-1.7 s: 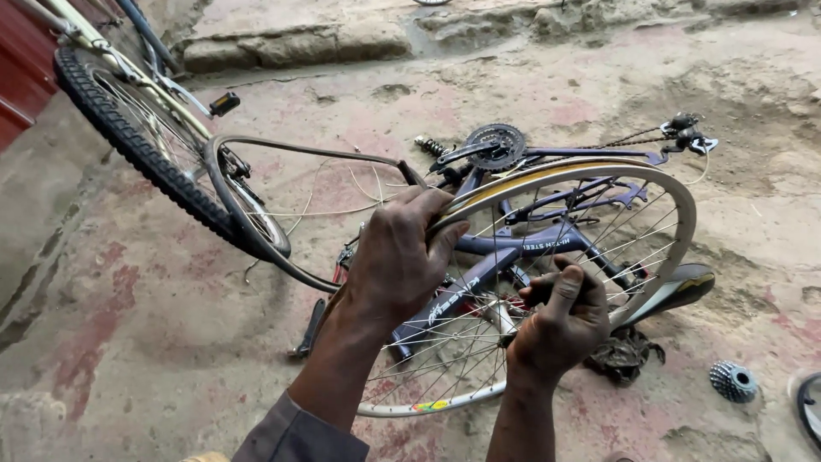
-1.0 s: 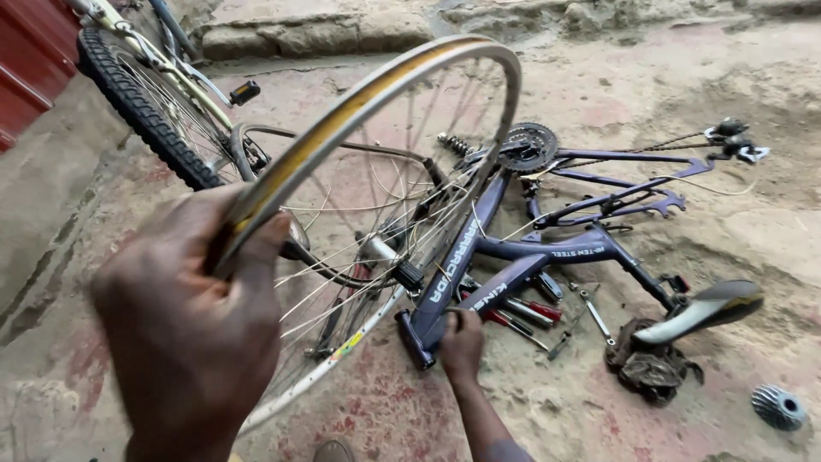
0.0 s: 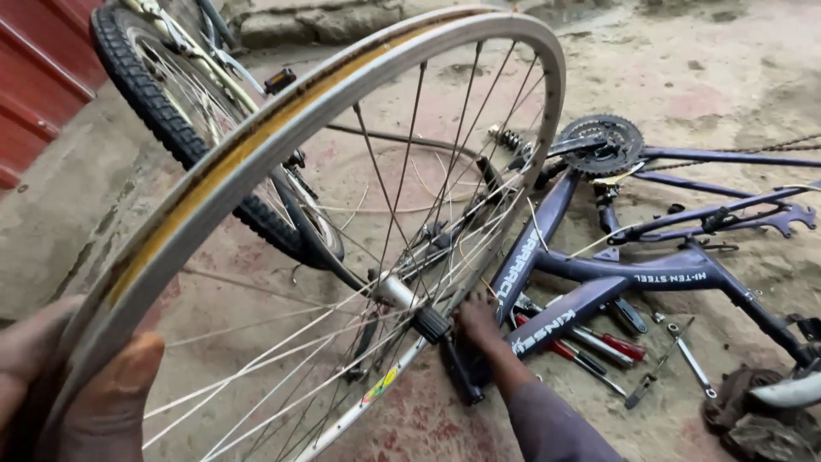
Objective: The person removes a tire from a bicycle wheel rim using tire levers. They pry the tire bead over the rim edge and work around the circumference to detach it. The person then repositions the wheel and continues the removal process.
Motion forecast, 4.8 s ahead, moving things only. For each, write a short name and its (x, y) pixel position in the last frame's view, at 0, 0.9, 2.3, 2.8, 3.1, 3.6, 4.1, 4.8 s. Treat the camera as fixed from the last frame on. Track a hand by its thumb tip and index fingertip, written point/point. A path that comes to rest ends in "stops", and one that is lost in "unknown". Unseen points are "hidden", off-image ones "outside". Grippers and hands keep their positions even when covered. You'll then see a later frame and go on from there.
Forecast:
silver spoked bicycle wheel with yellow rim tape: (346, 257) hidden outside outside outside outside outside outside
right hand: (453, 318)/(458, 312) outside outside outside outside outside outside outside/(777, 426)

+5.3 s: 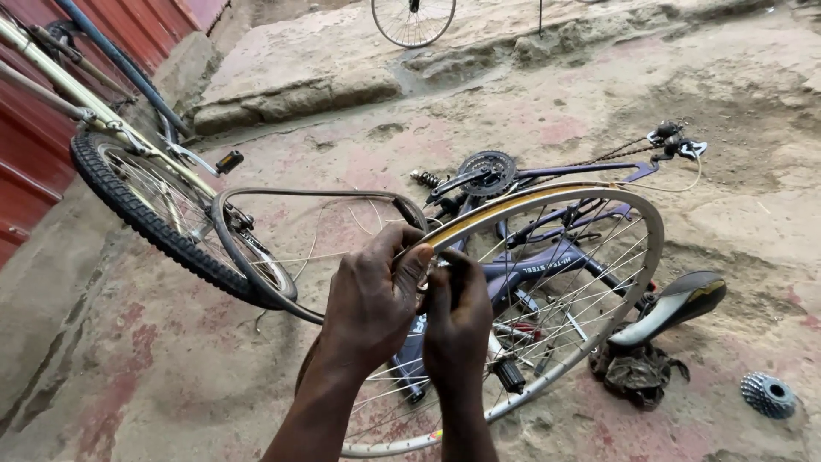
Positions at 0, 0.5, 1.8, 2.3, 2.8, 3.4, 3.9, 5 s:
silver spoked bicycle wheel with yellow rim tape: (494, 321) (489, 319) (478, 324) (480, 333) (477, 329) stops
left hand: (427, 250)/(424, 254) (440, 254)/(426, 243) (459, 281)/(429, 254) (435, 296)/(430, 272) (473, 289)/(433, 277) (426, 280)/(418, 260) (442, 284)/(434, 267) (440, 284)/(427, 275)
right hand: (435, 272)/(436, 255) (448, 271)/(421, 296) (450, 293)/(421, 307) (446, 284)/(427, 302) (423, 296)/(421, 296) (425, 301)/(436, 278) (453, 269)/(446, 308) (453, 276)/(429, 294)

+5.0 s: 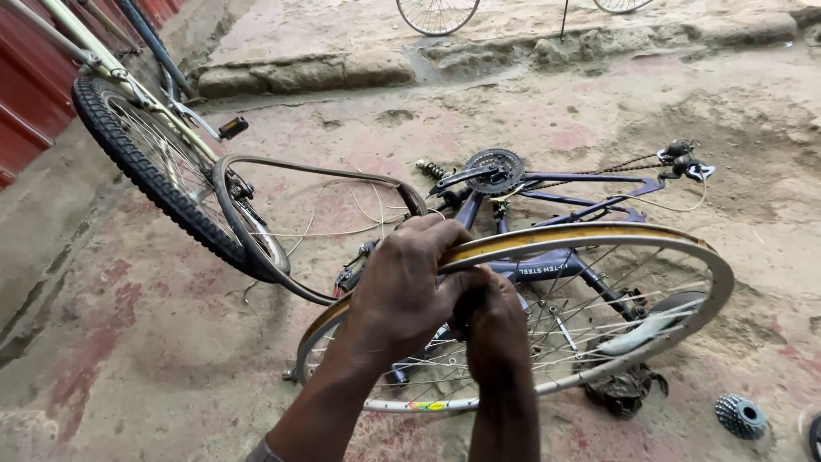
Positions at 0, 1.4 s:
left hand: (475, 273)/(463, 263) (508, 262)/(474, 250)

